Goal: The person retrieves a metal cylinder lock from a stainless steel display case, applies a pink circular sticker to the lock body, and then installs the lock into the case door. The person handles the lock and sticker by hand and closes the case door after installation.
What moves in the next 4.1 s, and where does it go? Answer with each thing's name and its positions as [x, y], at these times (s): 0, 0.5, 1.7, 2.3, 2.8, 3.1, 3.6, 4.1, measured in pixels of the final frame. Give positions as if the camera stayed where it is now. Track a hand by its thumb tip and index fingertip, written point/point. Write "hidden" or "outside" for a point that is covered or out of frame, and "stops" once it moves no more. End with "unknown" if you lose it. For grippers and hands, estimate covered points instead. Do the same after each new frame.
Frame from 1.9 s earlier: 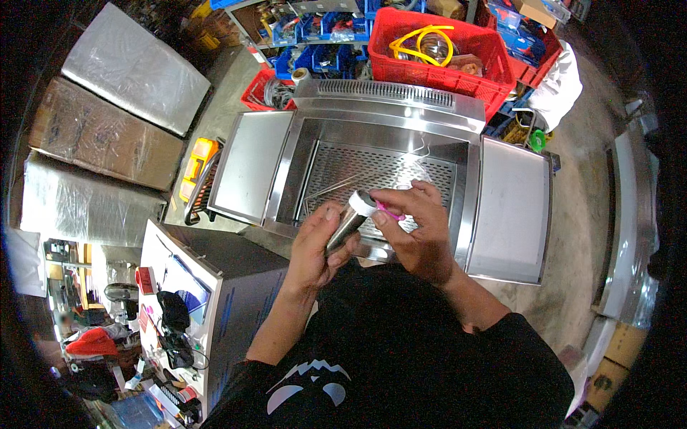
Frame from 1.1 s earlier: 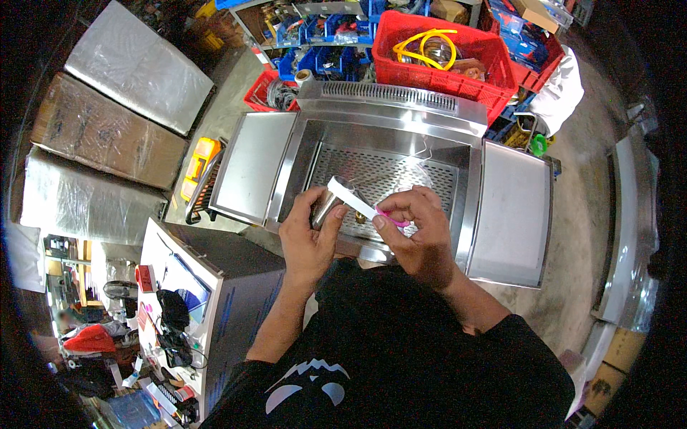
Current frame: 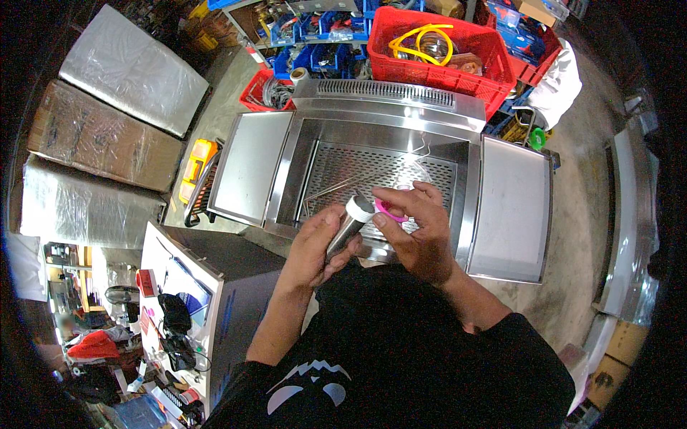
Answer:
stainless steel pipe: [348, 227] [357, 217] [341, 217] [350, 236] [334, 212] [319, 211] [325, 216] [335, 220]
pink spool of white thread tape: [391, 210] [400, 216] [398, 207] [396, 223] [380, 216] [391, 224] [397, 220] [396, 211]
left hand: [328, 211]/[355, 222] [368, 223]/[346, 202] [327, 215]/[340, 208] [337, 216]/[368, 237] [348, 218]/[327, 199] [329, 214]/[310, 200] [330, 220]/[325, 209] [325, 216]/[337, 211]
right hand: [378, 219]/[378, 202] [382, 214]/[381, 200] [384, 221]/[395, 214] [380, 226]/[378, 214] [375, 231]/[376, 215] [377, 234]/[384, 226] [384, 231]/[396, 226] [385, 223]/[394, 218]

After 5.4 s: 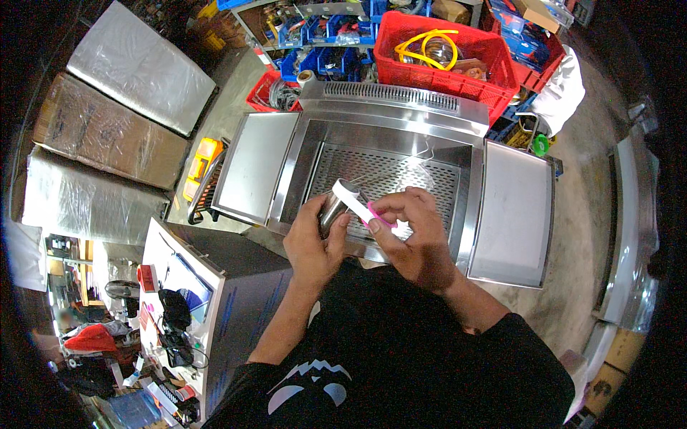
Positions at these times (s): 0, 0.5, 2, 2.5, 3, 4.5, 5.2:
left hand: [344, 215]/[323, 197] [339, 221]/[324, 203] [338, 212]/[317, 192] [329, 212]/[314, 200] [320, 213]/[327, 204] [337, 210]/[319, 193] [330, 218]/[344, 217]
right hand: [375, 227]/[374, 210] [380, 227]/[388, 219] [375, 220]/[377, 211] [379, 221]/[387, 222] [376, 217]/[386, 218] [371, 229]/[377, 218] [375, 222]/[381, 214]

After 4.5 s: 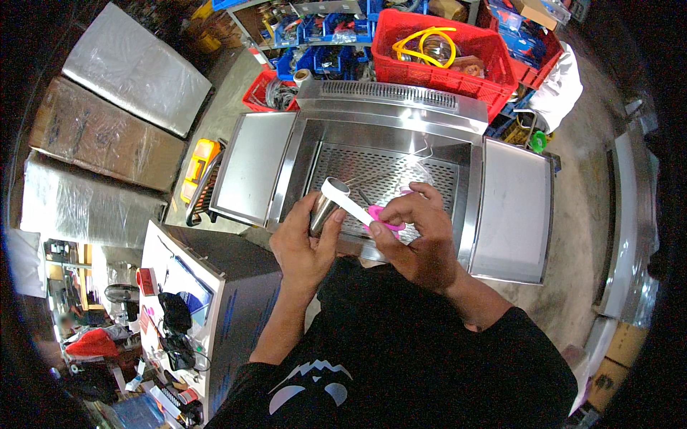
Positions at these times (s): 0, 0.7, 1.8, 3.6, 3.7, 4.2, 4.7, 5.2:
stainless steel pipe: [325, 207] [337, 220] [329, 207] [336, 214] [335, 216] [347, 216] [351, 233] [355, 223]
left hand: [339, 211]/[321, 193] [332, 219]/[346, 217] [342, 214]/[318, 193] [350, 221]/[328, 200] [348, 221]/[327, 201] [348, 220]/[343, 210] [343, 220]/[364, 227] [365, 228]/[352, 212]
right hand: [375, 229]/[380, 219] [378, 223]/[384, 214] [371, 228]/[374, 211] [373, 232]/[376, 216] [372, 232]/[375, 218] [378, 218]/[378, 200] [376, 227]/[373, 212] [376, 230]/[373, 214]

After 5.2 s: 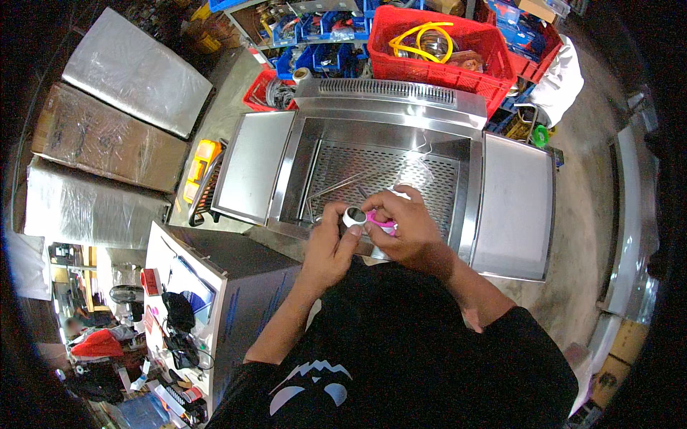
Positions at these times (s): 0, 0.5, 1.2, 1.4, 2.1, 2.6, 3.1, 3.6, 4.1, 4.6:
stainless steel pipe: [351, 221] [336, 262] [266, 311] [281, 304] [275, 286] [335, 301] [401, 333] [413, 304] [421, 276] [426, 261]
pink spool of white thread tape: [381, 222] [361, 259] hidden hidden [411, 217] [411, 217] [411, 217] [411, 217] [411, 217] hidden
left hand: [360, 225]/[348, 210] [351, 265]/[335, 251] [247, 299]/[257, 296] [270, 291]/[275, 284] [271, 265]/[280, 266] [330, 280]/[337, 282] [398, 292]/[403, 271] [424, 244]/[421, 226] [423, 248]/[420, 239] [426, 249]/[420, 238]
right hand: [371, 228]/[368, 211] [351, 266]/[350, 255] [372, 209]/[376, 204] [396, 205]/[395, 198] [349, 255]/[353, 248] [339, 306]/[339, 293] [398, 343]/[399, 333] [411, 310]/[413, 305] [417, 280]/[421, 280] [422, 265]/[429, 264]

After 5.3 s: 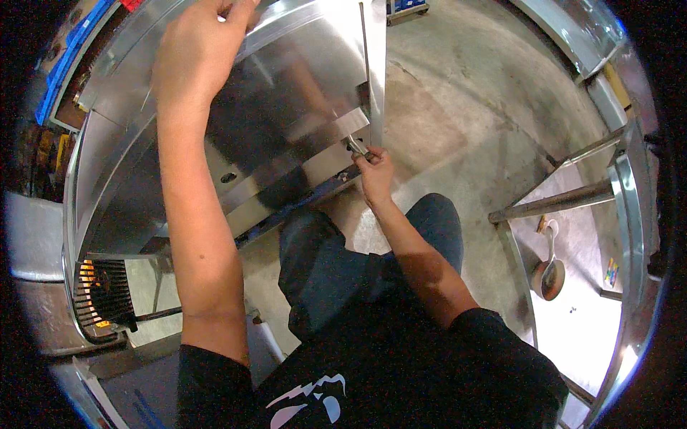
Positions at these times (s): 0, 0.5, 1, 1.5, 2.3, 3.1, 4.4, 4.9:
right hand: [355, 155]/[367, 147] [353, 156]/[365, 150] [355, 156]/[366, 152] [354, 156]/[366, 152] [355, 156]/[366, 148] [349, 157]/[363, 153] [366, 145]/[363, 157] [368, 141]/[366, 150]

